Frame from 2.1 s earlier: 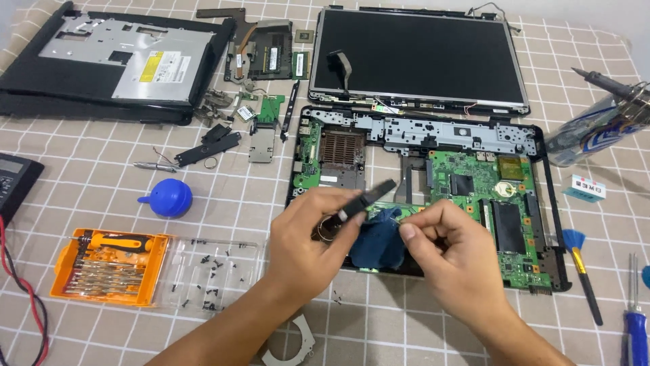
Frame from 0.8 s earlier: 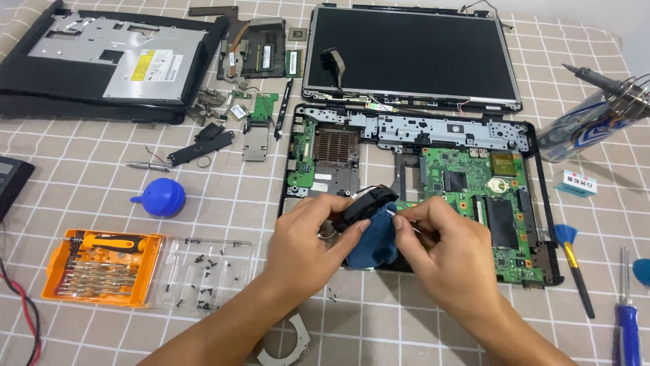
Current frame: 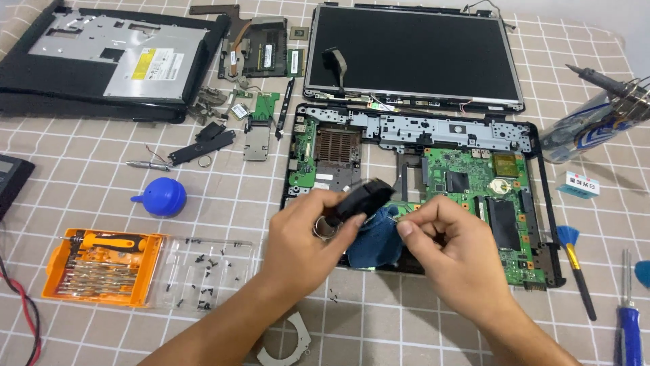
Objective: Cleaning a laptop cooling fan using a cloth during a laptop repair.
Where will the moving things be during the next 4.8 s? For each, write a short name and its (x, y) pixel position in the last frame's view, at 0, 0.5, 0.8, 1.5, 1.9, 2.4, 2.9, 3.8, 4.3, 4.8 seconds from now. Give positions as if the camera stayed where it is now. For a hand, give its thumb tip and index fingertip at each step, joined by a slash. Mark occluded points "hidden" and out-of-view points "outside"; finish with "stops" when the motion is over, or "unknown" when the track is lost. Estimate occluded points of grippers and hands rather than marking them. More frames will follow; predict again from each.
black laptop cooling fan: (361, 200) (364, 205) (365, 208) (369, 209) (370, 209) (345, 193) (370, 213) (377, 209) (379, 209) (367, 203)
blue cleaning cloth: (376, 240) (379, 238) (376, 241) (376, 242) (376, 244) (379, 238) (376, 244) (372, 250) (370, 251) (394, 239)
metal tweezers: (417, 231) (419, 226) (416, 227) (412, 228) (414, 230) (426, 224) (412, 242) (404, 256) stops
left hand: (359, 220)/(348, 207) (362, 225)/(355, 208) (365, 227)/(357, 209) (365, 229)/(359, 213) (367, 229)/(357, 212) (346, 207)/(343, 183) (362, 230)/(368, 202) (358, 220)/(372, 200) (356, 220)/(373, 200) (365, 221)/(357, 194)
right hand: (402, 225)/(409, 235) (409, 222)/(412, 225) (407, 225)/(409, 225) (402, 226)/(406, 226) (400, 227)/(405, 231) (408, 218)/(410, 230) (397, 241)/(399, 240) (388, 253)/(391, 251) (391, 251)/(396, 256) (431, 230)/(430, 239)

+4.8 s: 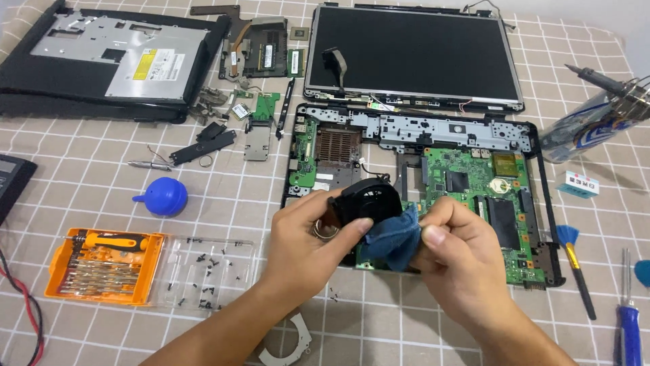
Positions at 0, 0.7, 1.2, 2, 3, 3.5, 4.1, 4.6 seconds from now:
black laptop cooling fan: (367, 203) (374, 218) (371, 207) (365, 204) (362, 206) (356, 241) stops
blue cleaning cloth: (393, 239) (372, 258) (363, 261) (378, 244) (400, 231) (381, 260) (383, 265) (383, 267)
metal tweezers: (406, 255) (405, 257) (410, 247) hidden (441, 225) (407, 249) (412, 246) (412, 249)
left hand: (364, 221)/(357, 194) (351, 222)/(369, 205) (364, 214)/(373, 200) (367, 222)/(357, 180) (357, 213)/(351, 177) (368, 241)/(381, 214) (366, 243)/(383, 217) (365, 245)/(384, 222)
right hand: (430, 230)/(429, 239) (391, 257)/(392, 258) (389, 244)/(398, 258) (411, 236)/(413, 243) (429, 224)/(436, 222) (394, 249)/(400, 251) (398, 246)/(405, 252) (395, 249)/(408, 256)

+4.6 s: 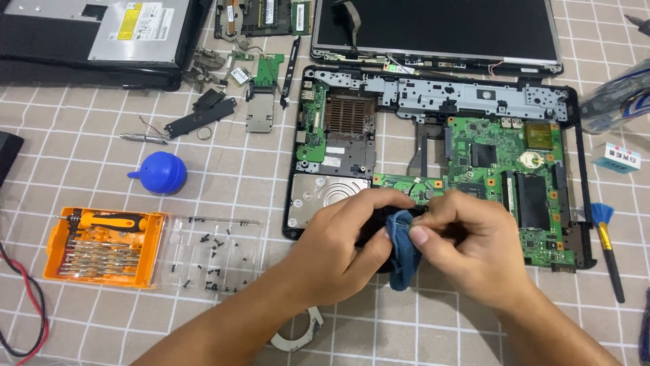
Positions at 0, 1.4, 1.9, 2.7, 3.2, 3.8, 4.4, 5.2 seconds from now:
black laptop cooling fan: (375, 228) (401, 231) (384, 227) (381, 231) (403, 224) (408, 196) (409, 204) (400, 202)
blue cleaning cloth: (402, 249) (421, 243) (406, 256) (399, 258) (465, 251) (507, 210) (499, 210) (482, 239)
metal tweezers: (435, 230) (435, 211) (416, 216) (413, 226) (579, 274) (625, 209) (615, 215) (600, 226)
left hand: (386, 228)/(407, 201) (407, 247)/(393, 190) (391, 241)/(390, 192) (391, 241)/(387, 197) (381, 220)/(366, 178) (397, 223)/(362, 151) (390, 228)/(336, 172) (365, 221)/(328, 171)
right hand: (416, 230)/(429, 238) (420, 208)/(419, 202) (398, 224)/(393, 193) (408, 223)/(399, 211) (553, 250)/(535, 228) (610, 184)/(574, 179) (588, 184)/(558, 190) (571, 199)/(530, 204)

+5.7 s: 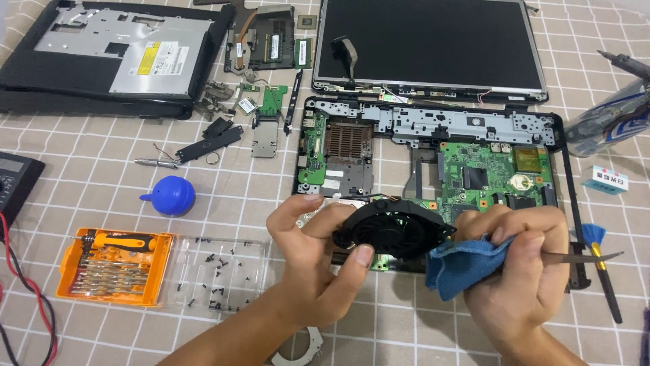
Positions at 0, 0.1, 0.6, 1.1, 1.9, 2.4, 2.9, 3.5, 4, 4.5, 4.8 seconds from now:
black laptop cooling fan: (392, 230) (394, 229) (399, 232) (393, 241) (394, 239) (404, 212) (391, 194) (387, 199) (386, 210) (382, 226) (379, 232)
blue cleaning cloth: (463, 264) (455, 264) (440, 252) (432, 289) (436, 279) (446, 264) (425, 235) (431, 265) (413, 256) (389, 262) (402, 259)
metal tweezers: (569, 259) (556, 263) (504, 234) (462, 236) (449, 222) (485, 205) (487, 205) (464, 217) (445, 226) (466, 237) (463, 239)
left hand: (362, 248)/(324, 209) (367, 249)/(330, 208) (391, 247)/(403, 228) (366, 229)/(382, 216) (356, 223)/(382, 240) (373, 231)/(349, 181) (372, 226)/(330, 179) (372, 223)/(332, 174) (370, 225)/(338, 175) (369, 227)/(389, 207) (394, 245)/(396, 217)
right hand: (532, 232)/(502, 239) (524, 241)/(497, 239) (473, 218)/(469, 226) (428, 238)/(431, 253) (418, 230)/(413, 238) (471, 200)/(446, 201) (456, 201)/(434, 172) (463, 241)/(454, 227) (444, 223)/(426, 213) (422, 237)/(443, 210) (420, 226)/(436, 218)

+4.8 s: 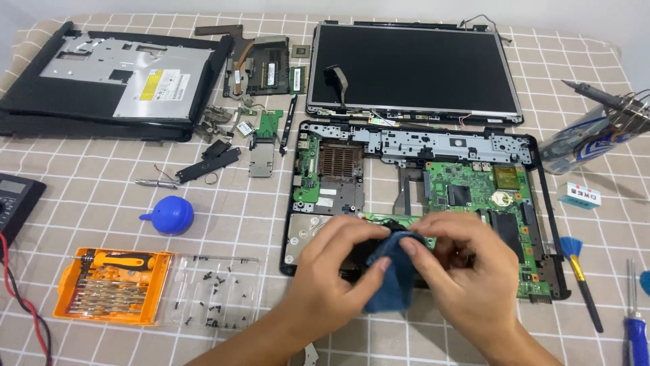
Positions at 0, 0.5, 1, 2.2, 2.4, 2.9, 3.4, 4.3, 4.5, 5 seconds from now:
black laptop cooling fan: (370, 247) (352, 230) (356, 236) (379, 226) (383, 227) (387, 233) (382, 230) (384, 240) (384, 238) (371, 227)
blue cleaning cloth: (392, 272) (375, 254) (379, 258) (397, 251) (395, 255) (391, 260) (396, 258) (390, 263) (388, 264) (385, 259)
metal tweezers: (448, 252) (413, 249) (416, 248) (424, 246) (425, 252) (424, 260) (427, 252) (420, 263) (420, 262) (419, 247)
left hand: (384, 259)/(385, 232) (364, 235)/(361, 209) (371, 244)/(367, 218) (378, 262)/(386, 227) (373, 258)/(384, 231) (375, 258)/(365, 218) (378, 259)/(355, 209) (373, 258)/(353, 225) (372, 255)/(355, 229) (364, 245)/(332, 209)
right hand: (408, 241)/(422, 233) (400, 246)/(389, 219) (395, 241)/(394, 234) (403, 242)/(409, 244) (401, 246)/(404, 246) (398, 250)/(401, 252) (402, 244)/(403, 244) (395, 258)/(401, 263) (395, 255)/(401, 258) (401, 244)/(405, 248)

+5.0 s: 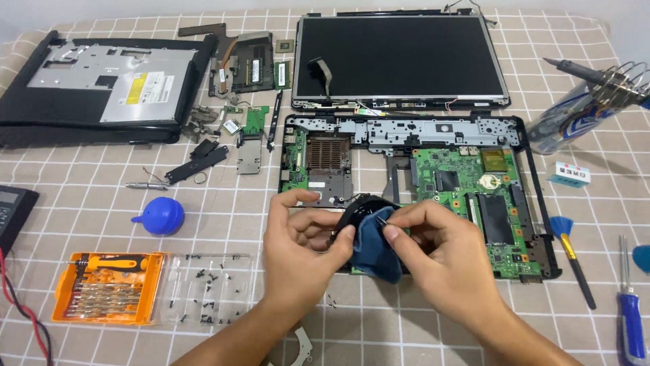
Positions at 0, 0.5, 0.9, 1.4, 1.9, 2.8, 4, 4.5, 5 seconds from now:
black laptop cooling fan: (357, 216) (359, 216) (367, 224) (385, 248) (387, 255) (378, 239) (348, 203) (368, 215) (371, 222)
blue cleaning cloth: (374, 246) (377, 247) (378, 251) hidden hidden (374, 259) (376, 287) (381, 279) (388, 291)
metal tweezers: (406, 233) (400, 231) (407, 244) hidden hidden hidden (398, 253) (399, 237) (400, 244)
left hand: (352, 233)/(319, 200) (357, 237)/(324, 202) (365, 249)/(340, 217) (361, 290)/(356, 283) (351, 291)/(351, 291) (336, 275)/(348, 276) (327, 213)/(298, 188) (354, 235)/(324, 203) (351, 241)/(351, 204)
right hand: (389, 231)/(393, 235) (385, 230)/(380, 226) (382, 236)/(384, 233) (392, 282)/(409, 284) (380, 270)/(377, 255) (379, 269)/(384, 224) (382, 254)/(383, 253) (388, 234)/(387, 243) (385, 241)/(387, 248)

